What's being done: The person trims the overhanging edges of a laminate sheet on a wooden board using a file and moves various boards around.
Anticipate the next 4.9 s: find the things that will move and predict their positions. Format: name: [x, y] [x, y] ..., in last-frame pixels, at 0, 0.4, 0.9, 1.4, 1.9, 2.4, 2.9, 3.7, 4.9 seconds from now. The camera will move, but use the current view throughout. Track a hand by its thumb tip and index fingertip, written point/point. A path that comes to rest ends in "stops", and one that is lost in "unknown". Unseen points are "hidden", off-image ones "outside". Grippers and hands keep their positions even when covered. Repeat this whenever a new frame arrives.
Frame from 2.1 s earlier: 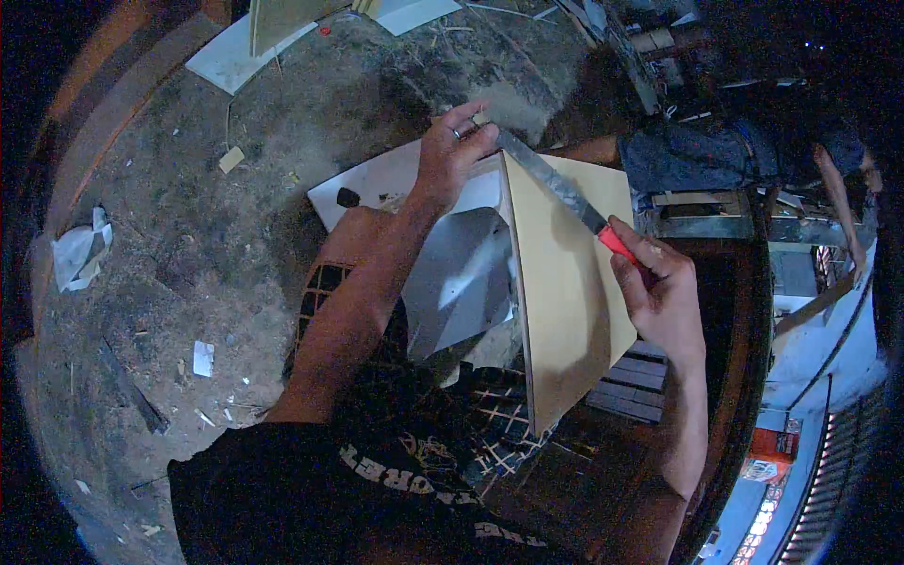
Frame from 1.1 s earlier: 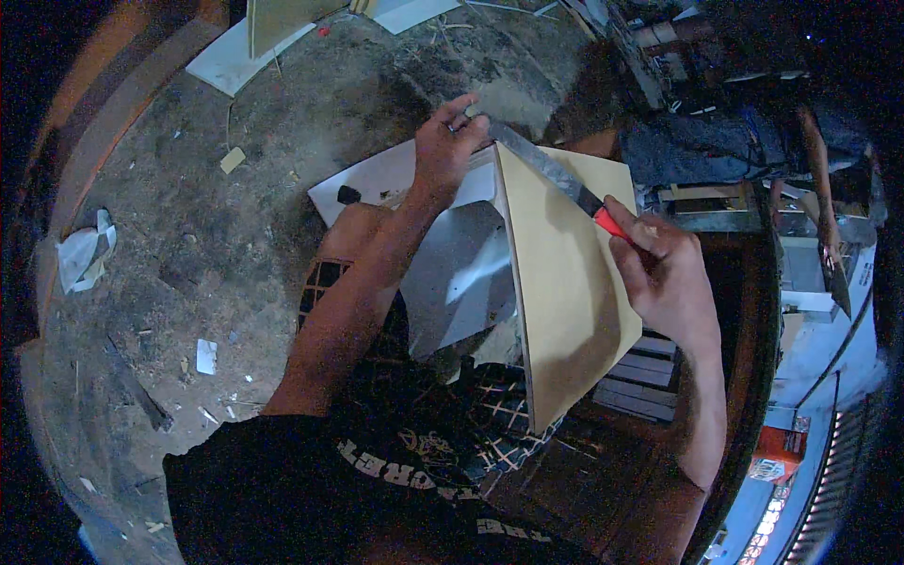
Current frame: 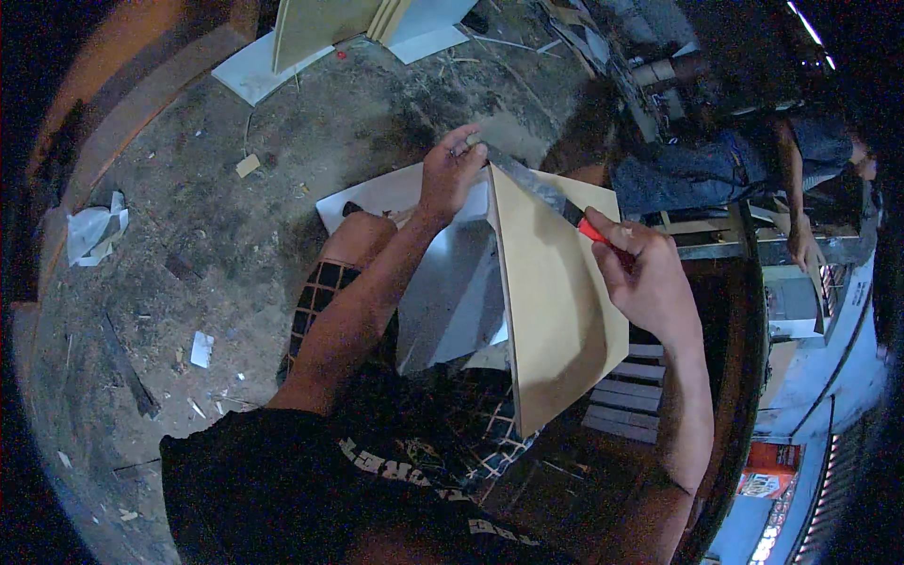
metal file with red handle: [548, 196] [548, 200] [558, 194] [550, 201] [528, 221] [543, 230] [551, 266] [646, 269] [523, 272]
wooden box with beige laminate top: [551, 290] [551, 290] [551, 290] [551, 290] [551, 290] [551, 290] [551, 290] [568, 299] [551, 286]
left hand: [482, 149]/[477, 131] [476, 154]/[472, 136] [481, 145]/[477, 132] [472, 165]/[470, 161] [464, 180]/[461, 174] [472, 187]/[469, 186] [481, 215]/[478, 210] [520, 329]/[519, 287] [469, 212]/[499, 209]
right hand: [607, 248]/[594, 216] [598, 258]/[585, 233] [620, 243]/[606, 210] [608, 246]/[588, 223] [596, 257]/[580, 235] [610, 282]/[593, 259] [606, 323]/[591, 300] [641, 338]/[652, 313] [588, 334]/[566, 300]

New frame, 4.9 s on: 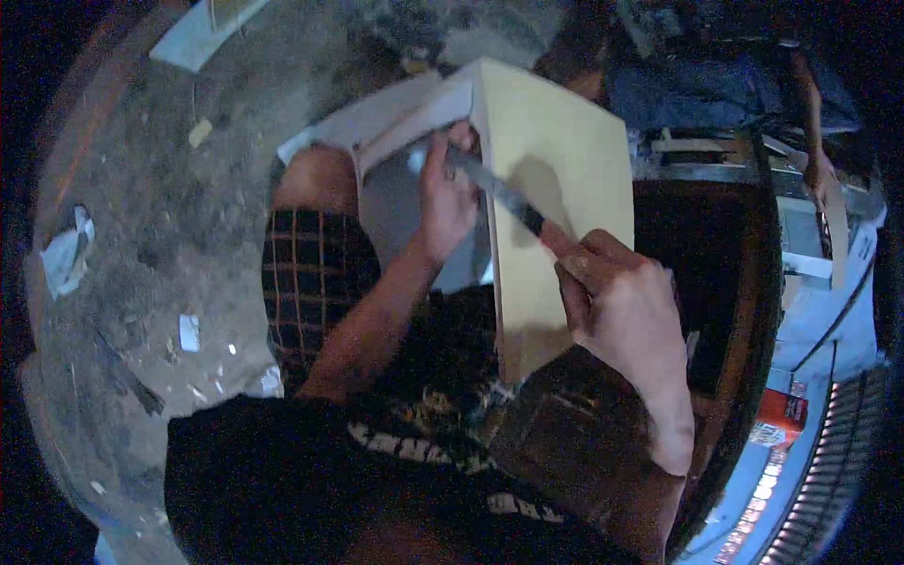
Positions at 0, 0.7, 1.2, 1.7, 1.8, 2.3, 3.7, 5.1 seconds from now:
metal file with red handle: [511, 202] [559, 218] [631, 200] [629, 219] [633, 215] [558, 183] [473, 234] [513, 292]
wooden box with beige laminate top: [548, 212] [547, 223] [537, 202] [540, 194] [542, 189] [535, 205] stops
left hand: [441, 132]/[478, 125] [464, 173]/[481, 163] [500, 136]/[503, 140] [506, 149]/[494, 169] [496, 144]/[492, 165] [433, 104]/[440, 87] [420, 184]/[427, 192] [442, 232]/[452, 234]
right hand: [596, 277]/[568, 236] [634, 292]/[615, 255] [608, 285]/[624, 261] [606, 286]/[618, 269] [606, 284]/[616, 268] [636, 276]/[631, 226] [570, 319]/[536, 254] [587, 402]/[567, 339]

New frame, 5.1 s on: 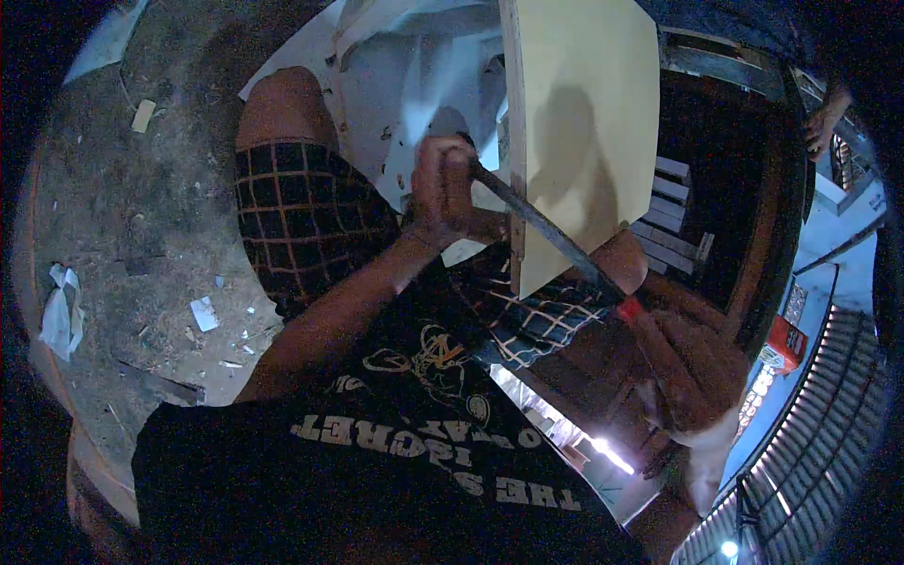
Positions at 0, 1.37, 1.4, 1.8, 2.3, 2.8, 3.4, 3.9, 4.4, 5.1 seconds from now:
metal file with red handle: [562, 243] [509, 276] [518, 271] [479, 267] [489, 302] [481, 282] [475, 265] [551, 349] [663, 420] [662, 443]
wooden box with beige laminate top: [576, 130] [576, 130] [576, 130] [576, 130] [576, 130] [577, 135] [548, 102] [541, 94] stops
long wooden sanding block: hidden hidden hidden hidden hidden hidden [747, 337] [747, 337] [747, 337] [754, 318]
left hand: [472, 160]/[481, 158] [442, 191]/[445, 190] [436, 188]/[441, 188] [427, 189]/[426, 197] [406, 156]/[414, 146] [488, 146]/[461, 98] [415, 231]/[397, 206] [186, 370]/[184, 332] [333, 433]/[309, 408] [424, 315]/[401, 273]
right hand: [630, 370]/[621, 317] [598, 373]/[599, 332] [601, 374]/[601, 334] [580, 365]/[579, 337] [602, 383]/[600, 366] [511, 259]/[510, 247] [500, 305]/[520, 270] [575, 412]/[574, 394] [679, 461]/[681, 452] [746, 326]/[751, 324]

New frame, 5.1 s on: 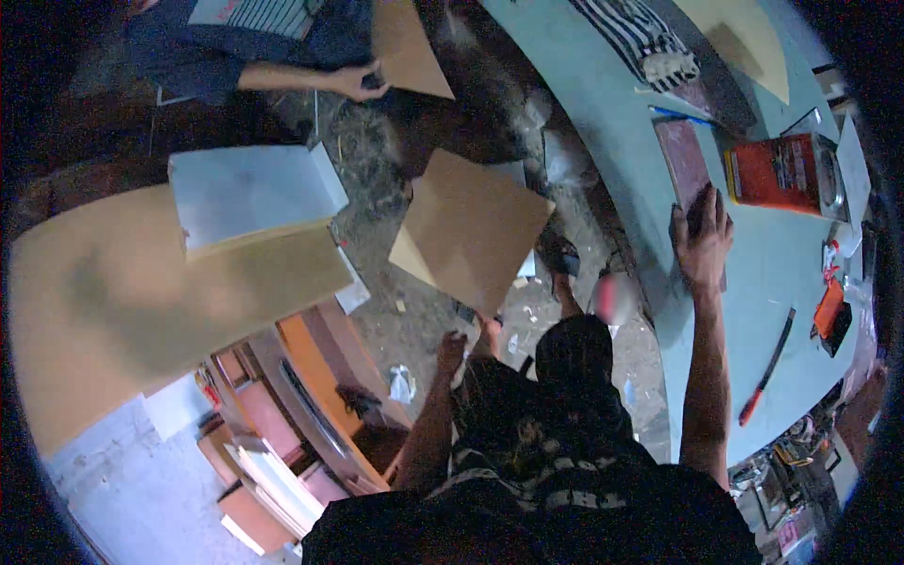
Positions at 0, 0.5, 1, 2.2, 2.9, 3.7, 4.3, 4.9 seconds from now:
wooden box with beige laminate top: [470, 232] [470, 232] [445, 241] [444, 230] [452, 228] [457, 243] [464, 239] [447, 212]
long wooden sanding block: [691, 191] [567, 268] [572, 229] [488, 210] [474, 187] [513, 245] [555, 325] [517, 213]
left hand: [467, 341]/[462, 333] [442, 288]/[451, 288] [404, 290]/[396, 288] [435, 187]/[427, 172] [444, 183]/[438, 169] [438, 180]/[429, 167] [434, 182]/[422, 172] [413, 276]/[422, 277]
right hand: [682, 214]/[715, 190] [599, 279]/[592, 280] [572, 230]/[572, 224] [488, 218]/[490, 207] [476, 190]/[481, 179] [518, 229]/[513, 220] [552, 319]/[553, 320] [516, 186]/[520, 193]

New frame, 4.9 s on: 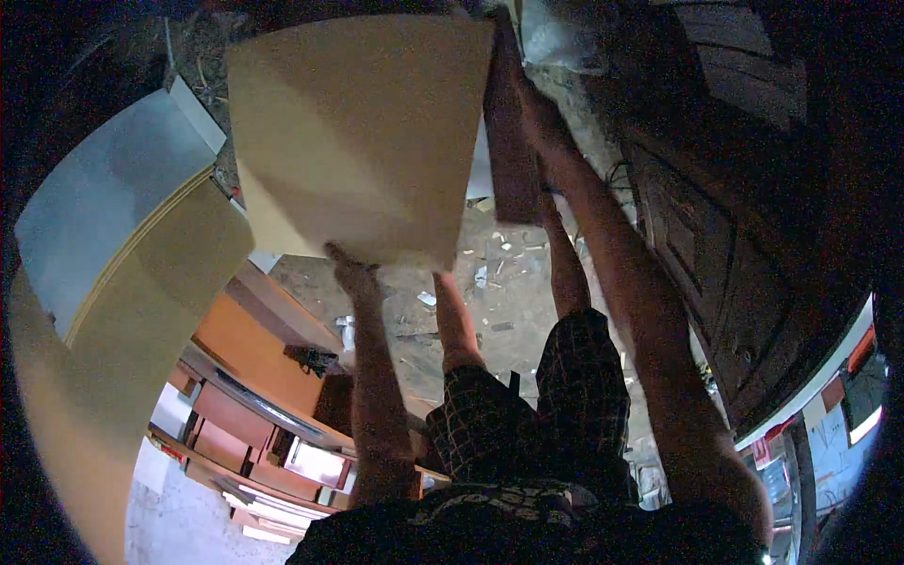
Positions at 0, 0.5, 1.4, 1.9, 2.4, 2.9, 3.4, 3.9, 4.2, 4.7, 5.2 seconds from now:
wooden box with beige laminate top: [360, 141] [382, 131] [391, 123] [437, 115] [399, 136] [394, 135] [405, 143] [404, 132] [388, 144] [367, 154] [409, 161]
long wooden sanding block: [508, 127] [523, 208] [486, 108] [547, 142] [498, 137] [491, 125] [498, 129] [559, 139] [594, 147] [514, 193] [526, 199]
left hand: [330, 250]/[346, 238] [354, 54]/[321, 47] [368, 9]/[337, 15] [375, 15]/[345, 27] [384, 2]/[354, 9] [368, 5]/[338, 9] [365, 5]/[336, 16] [378, 11]/[349, 26] [300, 65]/[286, 65] [250, 199]/[239, 190] [373, 33]/[350, 19]
right hand: [510, 76]/[506, 84] [536, 208]/[527, 178] [489, 102]/[487, 95] [496, 136]/[495, 116] [504, 117]/[499, 105] [490, 115]/[494, 87] [501, 153]/[503, 125] outside [554, 135]/[556, 114] [529, 196]/[522, 181] [512, 188]/[511, 161]

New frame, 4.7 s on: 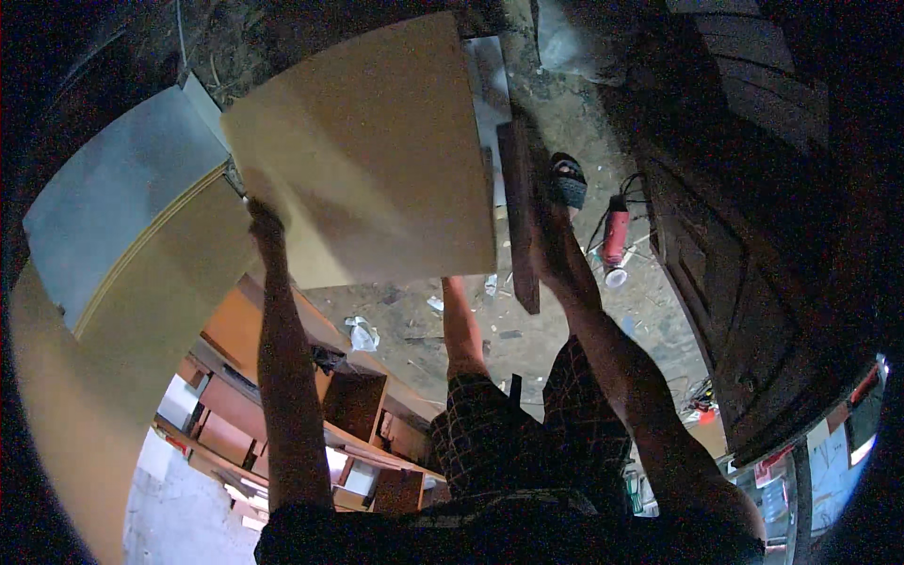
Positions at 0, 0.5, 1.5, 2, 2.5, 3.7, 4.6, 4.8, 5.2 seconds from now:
wooden box with beige laminate top: [374, 162] [412, 174] [406, 166] [388, 189] [400, 179] [388, 168] [369, 168] [369, 168] [388, 180]
long wooden sanding block: [520, 212] [532, 219] [490, 109] [477, 133] [504, 159] [574, 154] [838, 418] [810, 444] hidden
left hand: [257, 206]/[246, 196] [378, 44]/[354, 29] [391, 24]/[369, 24] [376, 37]/[354, 32] [373, 32]/[347, 29] [380, 51]/[356, 37] [355, 283]/[331, 277] [347, 262]/[330, 257] [334, 254]/[342, 239]
right hand: [535, 216]/[528, 198] [517, 208]/[518, 178] [489, 95]/[487, 72] [456, 102]/[464, 64] [488, 124]/[498, 102] [567, 164]/[568, 142] [807, 428]/[837, 425] [667, 385]/[686, 359] [513, 197]/[520, 195]

